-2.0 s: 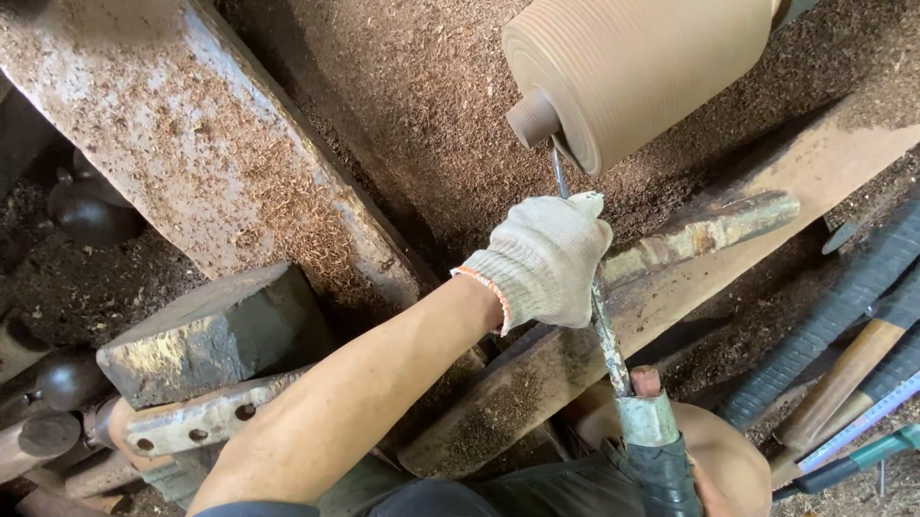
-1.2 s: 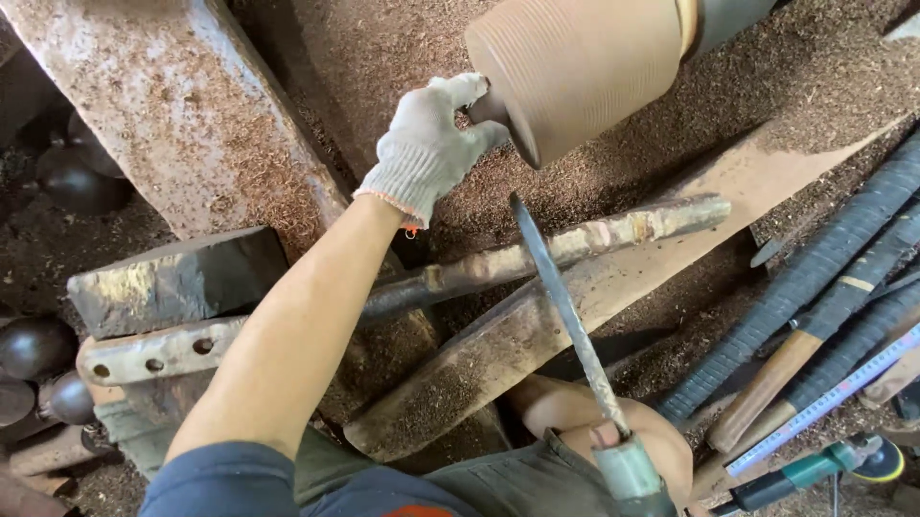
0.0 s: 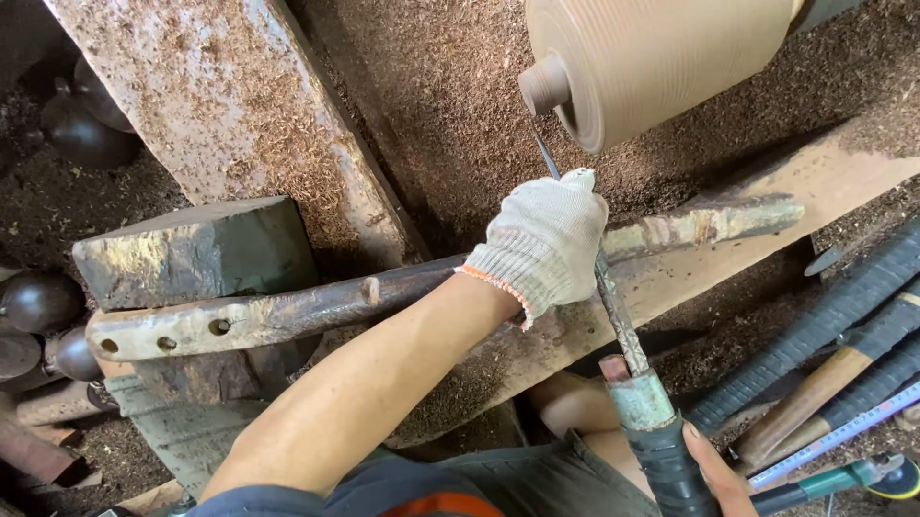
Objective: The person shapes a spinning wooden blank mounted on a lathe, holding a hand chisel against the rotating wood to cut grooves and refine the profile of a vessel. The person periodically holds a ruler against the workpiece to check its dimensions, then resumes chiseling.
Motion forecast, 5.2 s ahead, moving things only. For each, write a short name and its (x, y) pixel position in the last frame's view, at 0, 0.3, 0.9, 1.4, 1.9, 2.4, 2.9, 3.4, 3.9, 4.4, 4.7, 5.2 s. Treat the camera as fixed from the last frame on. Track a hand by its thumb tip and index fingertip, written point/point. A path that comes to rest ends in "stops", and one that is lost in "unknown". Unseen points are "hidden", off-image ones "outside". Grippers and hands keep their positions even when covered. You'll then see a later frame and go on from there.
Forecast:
long chisel with black-wrapped handle: (640, 399) (641, 398) (627, 403) (612, 407) (631, 404) (649, 403) (630, 403) (627, 402) (848, 454) outside outside outside
flexible measuring tape strip: (838, 437) (838, 437) (838, 437) (838, 437) (838, 437) (838, 437) (838, 437) (838, 437) (838, 437) (838, 437) (838, 437) outside
left hand: (576, 260)/(575, 234) (577, 260)/(574, 234) (576, 259)/(581, 227) (574, 263)/(586, 233) (582, 261)/(584, 233) (585, 261)/(582, 235) (582, 259)/(590, 228) (589, 264)/(617, 220) (551, 67)/(541, 32) (545, 211)/(554, 160) (552, 195)/(546, 139) (502, 366)/(499, 336)
right hand: (686, 427)/(654, 433) (689, 426)/(655, 436) (676, 435)/(646, 426) (648, 486)/(651, 450) (682, 433)/(651, 421) (702, 435)/(665, 439) (680, 439)/(645, 437) unknown

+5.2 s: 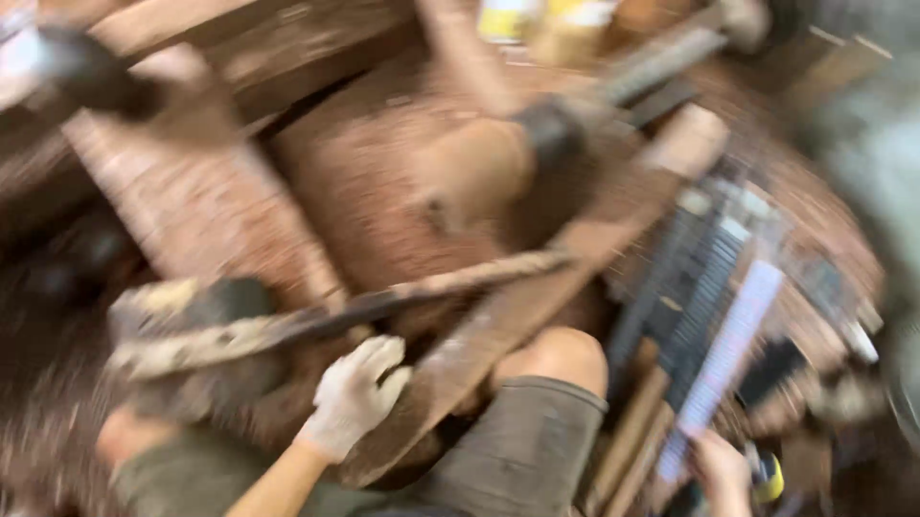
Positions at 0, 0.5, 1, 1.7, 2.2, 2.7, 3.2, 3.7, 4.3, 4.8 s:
flexible measuring tape strip: (723, 366) (520, 282) (342, 208) (345, 214) (338, 213) (310, 243) (337, 301) (366, 284) stops
left hand: (402, 364)/(397, 343) (389, 255)/(394, 245) (380, 250)/(394, 239) (377, 253)/(387, 240) (384, 258)/(389, 244) (381, 330)/(382, 323) (429, 259)/(416, 259) (435, 235)/(426, 233) stops
right hand: (688, 428)/(685, 429) (698, 280)/(693, 281) (417, 194)/(419, 197) (410, 198)/(416, 202) (411, 198)/(415, 203) (387, 282)/(373, 270) (479, 249)/(478, 250) (492, 202)/(496, 192) (497, 196)/(497, 187) (498, 196)/(497, 187)

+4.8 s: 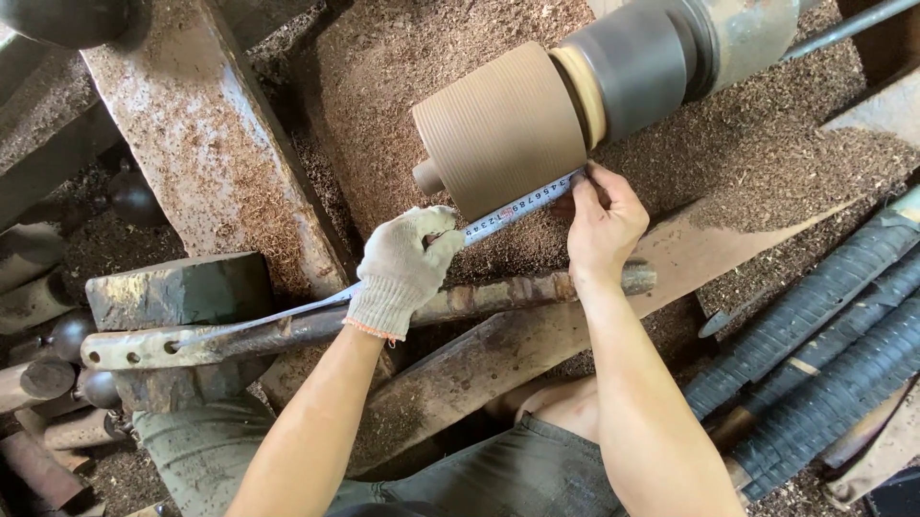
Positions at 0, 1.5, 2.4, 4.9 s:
long chisel with black-wrapped handle: (848, 366) (848, 366) (848, 366) (547, 430)
flexible measuring tape strip: (374, 287) (384, 274) outside outside
left hand: (461, 238)/(453, 227) (461, 234)/(449, 221) (434, 190)/(428, 161) (451, 303)/(463, 271)
right hand: (581, 177)/(585, 160) (585, 168)/(585, 155) outside unknown

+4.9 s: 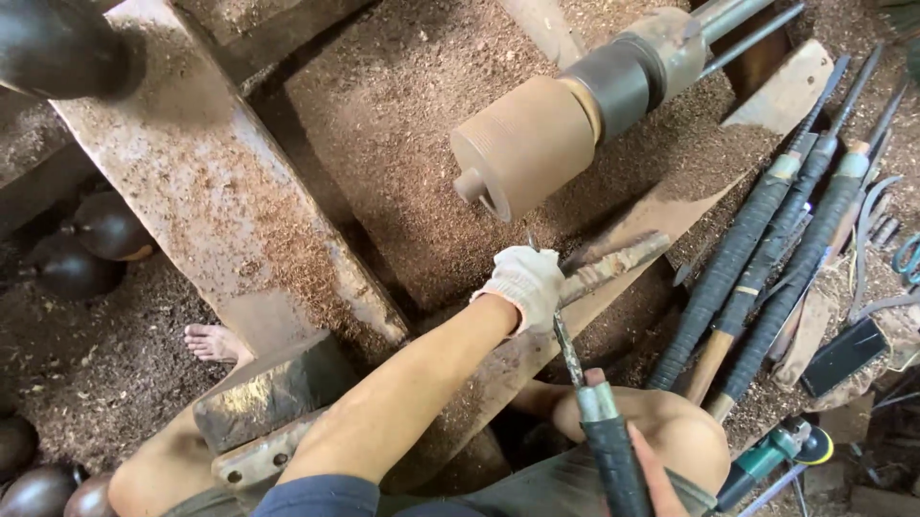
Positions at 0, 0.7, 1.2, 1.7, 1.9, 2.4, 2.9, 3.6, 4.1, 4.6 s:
long chisel with black-wrapped handle: (598, 405) (584, 390) (592, 385) (585, 395) (583, 401) (591, 392) (613, 383) (572, 400) (583, 390) (597, 381)

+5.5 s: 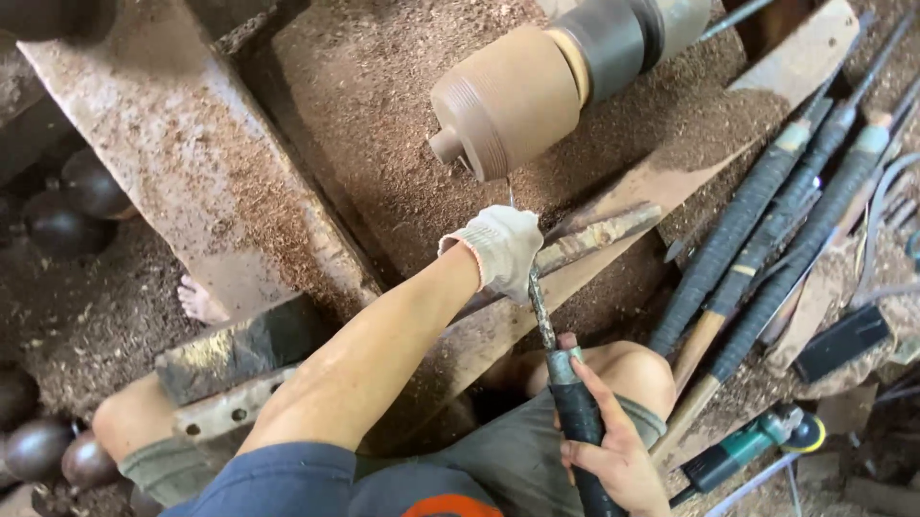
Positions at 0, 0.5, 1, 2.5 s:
long chisel with black-wrapped handle: (563, 368) (564, 364) (576, 351) (573, 359)
right hand: (565, 453)/(574, 359) (567, 452)/(575, 357) (592, 440)/(588, 348) (580, 445)/(584, 358)

